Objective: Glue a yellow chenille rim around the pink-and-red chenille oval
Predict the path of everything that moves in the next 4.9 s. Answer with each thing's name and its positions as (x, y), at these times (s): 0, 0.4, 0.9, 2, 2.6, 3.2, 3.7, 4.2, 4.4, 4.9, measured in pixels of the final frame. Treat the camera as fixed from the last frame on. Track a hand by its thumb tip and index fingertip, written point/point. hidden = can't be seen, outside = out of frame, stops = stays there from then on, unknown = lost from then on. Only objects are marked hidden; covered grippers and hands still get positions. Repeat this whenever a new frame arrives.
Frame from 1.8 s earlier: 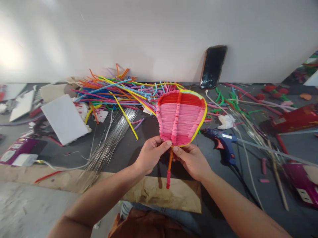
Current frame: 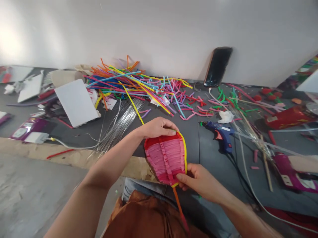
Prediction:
left hand: (176, 134)/(180, 134) (174, 134)/(177, 136) (173, 134)/(176, 136) stops
right hand: (175, 175)/(176, 179) (174, 176)/(174, 179) (179, 170)/(183, 182) (180, 140)/(174, 137) (180, 142)/(174, 137) (180, 142)/(174, 137) (180, 142)/(173, 137) (181, 143)/(174, 138) (180, 143)/(174, 137) (182, 148)/(175, 138)

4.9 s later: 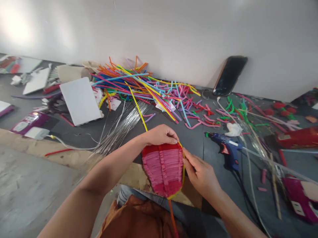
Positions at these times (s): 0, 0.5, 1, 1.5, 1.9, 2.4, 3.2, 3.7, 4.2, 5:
pink-and-red chenille oval with yellow rim and stem: (162, 168) (165, 164) (166, 164) (169, 164) (172, 162) (176, 159) (177, 156) stops
left hand: (177, 142)/(178, 144) (177, 141)/(179, 142) (178, 139)/(180, 140) (182, 140)/(184, 142) (185, 140)/(187, 141) (189, 139)/(191, 139) (165, 194)/(178, 190) stops
right hand: (185, 160)/(179, 148) (187, 175)/(182, 161) (189, 185)/(184, 170) (192, 189)/(185, 177) (188, 191)/(185, 183) (185, 185)/(184, 180) (187, 183)/(184, 180) (206, 178)/(200, 167) (201, 185)/(193, 173) (200, 184)/(193, 177)

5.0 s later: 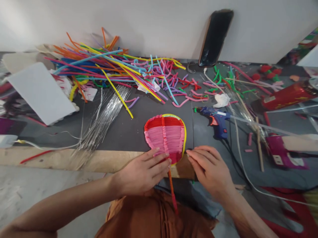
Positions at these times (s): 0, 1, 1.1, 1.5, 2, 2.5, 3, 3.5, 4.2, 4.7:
blue hot glue gun: (218, 118) (218, 118) (218, 118) (218, 118) (218, 118) (218, 118) (218, 118) (217, 118) (233, 133) (221, 135)
small green chenille scrap: (196, 110) (196, 110) (196, 110) (196, 110) (196, 110) (196, 110) (196, 110) (194, 109) (194, 118) (188, 124)
left hand: (159, 177)/(168, 169) (162, 175)/(169, 163) (162, 175)/(169, 163) (158, 173)/(168, 169) (158, 173)/(167, 169) (158, 175)/(168, 169) (160, 179)/(168, 168) (168, 179)/(169, 170) (170, 164)/(173, 161) (161, 158)/(165, 160)
right hand: (190, 159)/(183, 154) (174, 168)/(170, 167) (175, 169)/(170, 167) (176, 168)/(168, 167) (178, 167)/(170, 165) (180, 164)/(177, 151) (199, 150)/(195, 139) (215, 127)/(224, 119) (228, 151)/(229, 141) (216, 149)/(215, 136)

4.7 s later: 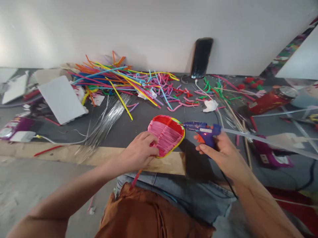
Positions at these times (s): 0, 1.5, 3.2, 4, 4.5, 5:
blue hot glue gun: (205, 132) (210, 157) (228, 155) (229, 153) (229, 152) (260, 150)
small green chenille scrap: (179, 124) hidden (189, 134) (190, 136) (193, 133) (198, 108)
left hand: (155, 154)/(159, 156) (178, 138)/(177, 143) (191, 127)/(188, 133) (192, 128)/(190, 134) (190, 128)/(189, 133) (192, 105)/(195, 106)
right hand: (200, 143)/(202, 134) (206, 165)/(205, 151) (218, 162)/(216, 157) unknown

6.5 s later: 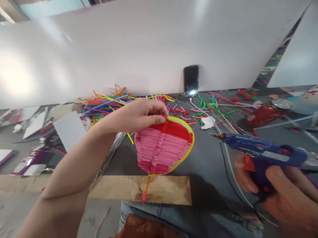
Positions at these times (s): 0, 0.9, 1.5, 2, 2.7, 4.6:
pink-and-red chenille oval with yellow rim and stem: (163, 145) (182, 143) (184, 149) (183, 150) (183, 153) (181, 153)
blue hot glue gun: (263, 155) (305, 180) (269, 166) (264, 167) (260, 169) hidden
left hand: (164, 121)/(165, 123) (175, 131)/(182, 135) (176, 139)/(183, 142) (175, 140)/(181, 145) (176, 143)/(182, 147) (175, 149)/(179, 152)
right hand: (266, 164)/(245, 161) (288, 193)/(270, 168) (267, 184)/(254, 155) (256, 183)/(250, 156) (248, 186)/(249, 158) unknown

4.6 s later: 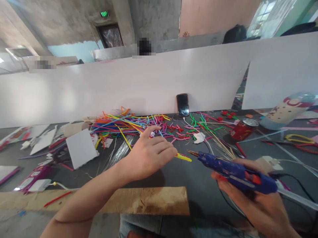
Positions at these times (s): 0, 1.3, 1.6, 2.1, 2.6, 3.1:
pink-and-red chenille oval with yellow rim and stem: (175, 155) (158, 186) (159, 185) (157, 186) (156, 190) (160, 181)
blue hot glue gun: hidden (221, 196) (221, 197) (221, 198) (220, 208) (239, 208)
left hand: (171, 152)/(174, 155) (166, 214)/(170, 186) (168, 217)/(171, 186) (149, 193)/(156, 165) (150, 157)/(151, 160) (150, 149)/(151, 150)

